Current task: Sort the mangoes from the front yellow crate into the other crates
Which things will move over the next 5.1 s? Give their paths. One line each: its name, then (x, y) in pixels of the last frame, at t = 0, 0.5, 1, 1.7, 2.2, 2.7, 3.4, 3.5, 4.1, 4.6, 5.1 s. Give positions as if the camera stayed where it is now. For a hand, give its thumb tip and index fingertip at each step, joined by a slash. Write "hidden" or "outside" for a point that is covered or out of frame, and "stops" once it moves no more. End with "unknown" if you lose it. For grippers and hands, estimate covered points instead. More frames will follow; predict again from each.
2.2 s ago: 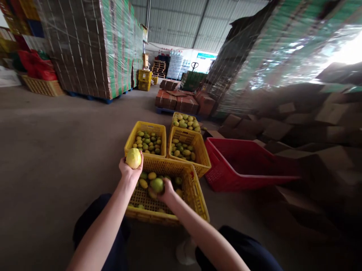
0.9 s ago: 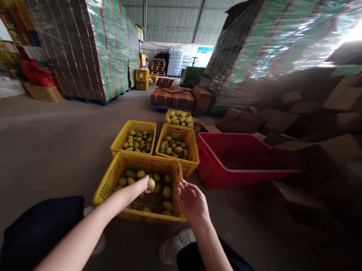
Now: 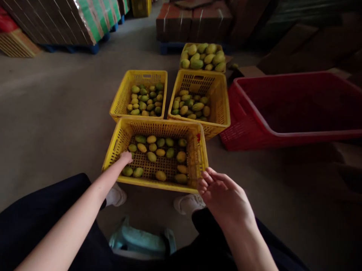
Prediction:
yellow-green mango: (132, 156) (145, 156) (169, 156) (204, 179) (182, 167) (162, 157) (138, 160) (131, 166) (136, 159) (156, 136) (154, 140)
oval yellow mango: (142, 148) (142, 148) (142, 148) (142, 148) (145, 147) (126, 102) (128, 138) (124, 141) (133, 134) (142, 129) (137, 127)
left hand: (137, 149)/(135, 150) (138, 152)/(136, 153) (169, 152)/(166, 153) (138, 155)/(143, 149) (148, 151)/(146, 147) (109, 91)/(129, 93) (100, 118)/(133, 133) (94, 124)/(132, 139) (115, 115)/(130, 121) (128, 120)/(138, 117) (121, 116)/(136, 105)
right hand: (210, 171)/(210, 169) (198, 162)/(197, 161) (188, 156)/(179, 155) (210, 164)/(202, 165) (187, 152)/(185, 155) (159, 146)/(165, 145) (161, 140)/(143, 136) (154, 153)/(138, 142) (155, 137)/(142, 136) (164, 124)/(157, 125) (168, 120)/(151, 120)

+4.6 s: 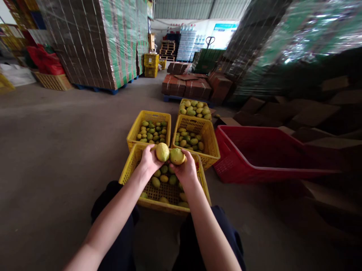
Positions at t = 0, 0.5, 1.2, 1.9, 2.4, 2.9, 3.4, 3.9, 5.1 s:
yellow-green mango: (177, 156) (178, 158) (177, 159) (178, 161) (178, 161) (178, 162) (178, 157) (179, 157) (186, 175)
oval yellow mango: (162, 152) (161, 150) (157, 151) (150, 144) (151, 146) (154, 145) (157, 144) (155, 144) (141, 167)
left hand: (156, 145)/(163, 143) (155, 142)/(164, 136) (152, 142)/(155, 140) (149, 144)/(152, 137) (143, 139)/(150, 140) (152, 143)/(158, 137) (152, 138)/(158, 135) (150, 139)/(160, 138) (136, 162)/(145, 162)
right hand: (181, 150)/(176, 150) (185, 147)/(174, 146) (180, 153)/(177, 153) (182, 156)/(178, 155) (181, 158)/(178, 155) (182, 158)/(178, 154) (184, 153)/(180, 150) (183, 152)/(175, 153) (188, 170)/(180, 175)

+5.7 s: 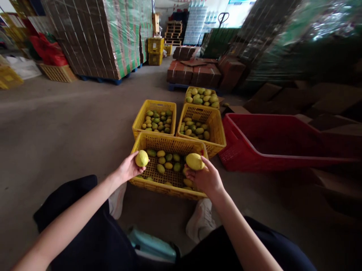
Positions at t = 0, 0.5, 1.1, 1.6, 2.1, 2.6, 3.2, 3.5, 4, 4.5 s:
yellow-green mango: (195, 161) (181, 162) (172, 171) (172, 163) (174, 160) (207, 157) (193, 175) (168, 222) hidden hidden
oval yellow mango: (141, 158) (151, 164) (152, 162) (148, 157) (151, 154) (146, 239) hidden hidden hidden hidden
left hand: (139, 153)/(147, 154) (157, 175)/(154, 158) (149, 161)/(151, 152) (147, 147)/(153, 141) (149, 144)/(157, 139) (165, 238)/(167, 227) (154, 153)/(158, 157) (153, 152)/(156, 157) (154, 156)/(156, 161) (142, 173)/(141, 174)
right hand: (199, 157)/(190, 161) (180, 167)/(184, 155) (178, 164)/(169, 162) (175, 152)/(172, 152) (178, 151)/(172, 149) (213, 152)/(209, 146) (193, 167)/(191, 167) (164, 202)/(168, 206) (205, 152)/(198, 147) (197, 156)/(193, 151)

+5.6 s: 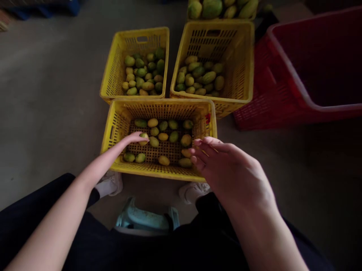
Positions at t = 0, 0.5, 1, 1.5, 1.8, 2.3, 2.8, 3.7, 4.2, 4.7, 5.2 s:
plump green-yellow mango: (144, 139) (213, 179) (276, 153) (236, 143) (223, 138) (148, 164) (114, 151) (111, 174) (131, 157) (145, 159) (144, 156)
long green-yellow mango: (141, 123) (141, 123) (141, 123) (147, 126) (126, 78) (109, 133) (125, 138) (113, 150) (125, 141) (132, 147) (132, 145)
left hand: (148, 140)/(146, 136) (137, 120)/(136, 122) (142, 128)/(144, 123) (154, 128)/(151, 129) (107, 75)/(129, 79) (93, 133)/(100, 126) (110, 133)/(116, 134) (84, 143)/(100, 144) (106, 137)/(118, 135) (114, 137)/(134, 152) (110, 136)/(128, 136)
right hand: (213, 141)/(210, 140) (213, 141)/(201, 142) (276, 131)/(269, 133) (236, 124)/(229, 126) (232, 114)/(221, 117) (160, 129)/(149, 134) (107, 155)/(122, 134) (102, 177)/(115, 150) (132, 148)/(138, 142) (152, 138)/(137, 155) (148, 137)/(140, 150)

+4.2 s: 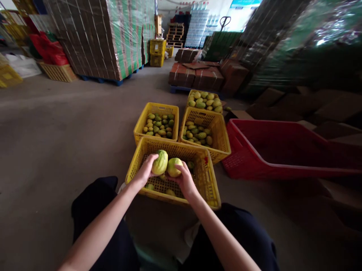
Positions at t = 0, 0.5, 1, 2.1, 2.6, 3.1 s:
plump green-yellow mango: (175, 167) (181, 171) (179, 169) (176, 162) (182, 168) (184, 170)
long green-yellow mango: (160, 162) (163, 167) (163, 166) (158, 166) (156, 162) (166, 167)
left hand: (158, 154)/(162, 156) (160, 156)/(170, 168) (159, 155)/(166, 158) (152, 158)/(159, 159) (152, 157)/(162, 157) (166, 158)/(170, 159)
right hand: (175, 163)/(174, 162) (182, 161)/(172, 170) (180, 160)/(173, 168) (179, 162)/(179, 158) (185, 157)/(180, 161) (188, 160)/(184, 163)

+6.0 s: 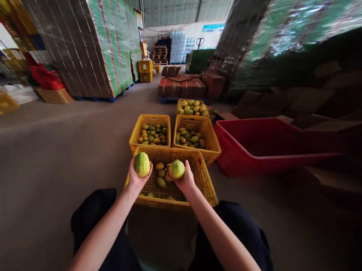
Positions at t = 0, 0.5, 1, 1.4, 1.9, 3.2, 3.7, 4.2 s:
plump green-yellow mango: (176, 169) (171, 168) (176, 168) (174, 169) (179, 163) (179, 165) (181, 169) (158, 217)
long green-yellow mango: (142, 164) (150, 164) (153, 167) (150, 167) (158, 170) (149, 160) (149, 164) (133, 164)
left hand: (136, 157)/(142, 156) (146, 155)/(151, 155) (149, 159)/(158, 160) (145, 161)/(156, 163) (157, 175)/(153, 163) (145, 155)/(150, 153) (146, 159)/(153, 151) (127, 160)/(129, 156)
right hand: (184, 159)/(176, 161) (175, 159)/(169, 162) (177, 160)/(173, 164) (176, 159)/(170, 165) (174, 169)/(178, 156) (183, 160)/(180, 158) (187, 160)/(177, 160) (153, 197)/(156, 205)

